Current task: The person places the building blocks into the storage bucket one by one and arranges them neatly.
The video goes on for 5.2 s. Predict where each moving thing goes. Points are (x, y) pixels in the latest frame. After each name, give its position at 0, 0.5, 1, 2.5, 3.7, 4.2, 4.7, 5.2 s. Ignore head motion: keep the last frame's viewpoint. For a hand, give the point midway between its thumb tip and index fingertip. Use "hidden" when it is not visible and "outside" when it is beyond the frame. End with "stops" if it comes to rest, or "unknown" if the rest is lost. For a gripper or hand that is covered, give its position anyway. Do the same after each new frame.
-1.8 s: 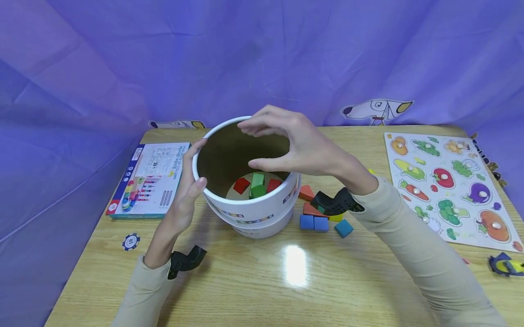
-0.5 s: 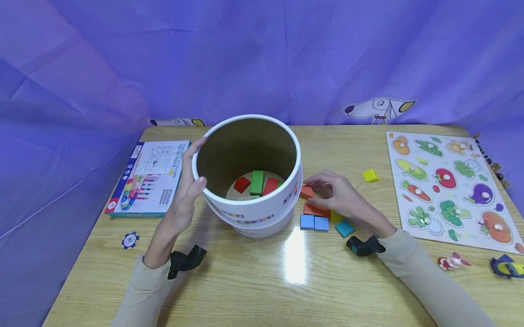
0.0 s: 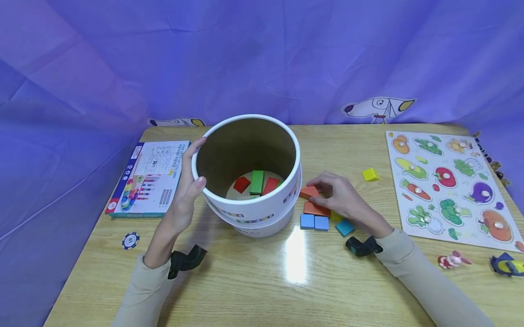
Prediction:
orange triangular block: (309, 192) (330, 172) (318, 129) hidden hidden hidden hidden hidden
long yellow block: (336, 217) (336, 217) (336, 217) (336, 217) (341, 209) (346, 194) (344, 185) (309, 124)
right hand: (306, 193) (328, 172) (316, 132) (291, 154) (332, 209) (343, 195) (342, 184) (311, 129)

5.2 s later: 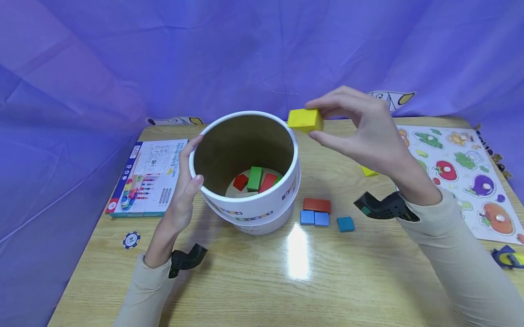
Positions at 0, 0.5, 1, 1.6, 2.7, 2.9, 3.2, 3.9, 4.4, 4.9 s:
long yellow block: (305, 120) (241, 144) (250, 148) (258, 189) stops
orange rectangular block: (317, 205) (317, 205) (317, 205) (317, 205) (315, 205) (316, 203) (321, 204) (349, 149) (282, 139) (255, 147)
right hand: (308, 126) (240, 145) (240, 145) (287, 148) (315, 205) (314, 203) (317, 203) (348, 153) (282, 140) (253, 149)

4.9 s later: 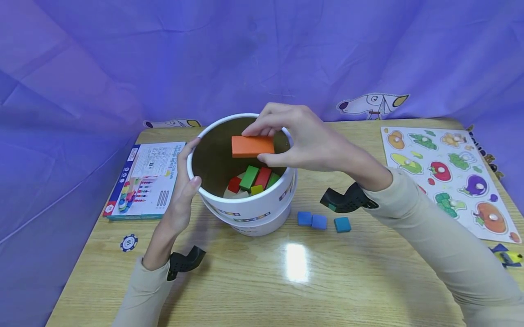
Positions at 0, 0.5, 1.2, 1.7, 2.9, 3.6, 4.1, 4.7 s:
blue square block: (319, 222) (319, 222) (319, 222) (319, 222) (331, 203) (295, 140) (261, 150) (253, 158)
right hand: (251, 149) (249, 149) (304, 160) (319, 211) (327, 203) (293, 143) (258, 151) (249, 152)

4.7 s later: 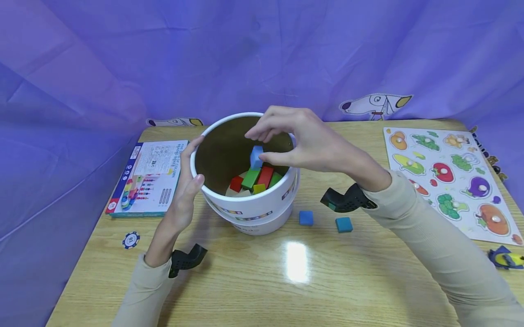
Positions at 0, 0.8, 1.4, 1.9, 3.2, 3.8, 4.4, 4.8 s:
blue square block: (306, 218) (306, 218) (306, 218) (306, 220) (275, 143) (257, 143) hidden hidden
right hand: (252, 150) (321, 166) (302, 218) (300, 221) (271, 145) (251, 148) (261, 152) (311, 170)

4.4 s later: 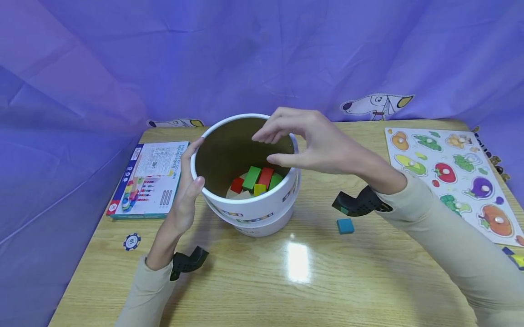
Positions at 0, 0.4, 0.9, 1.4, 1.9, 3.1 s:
teal square block: (346, 226) (346, 226) (346, 226) (346, 228) (343, 183) (269, 187)
right hand: (261, 152) (312, 171) (338, 226) (337, 228) (336, 185) (256, 144)

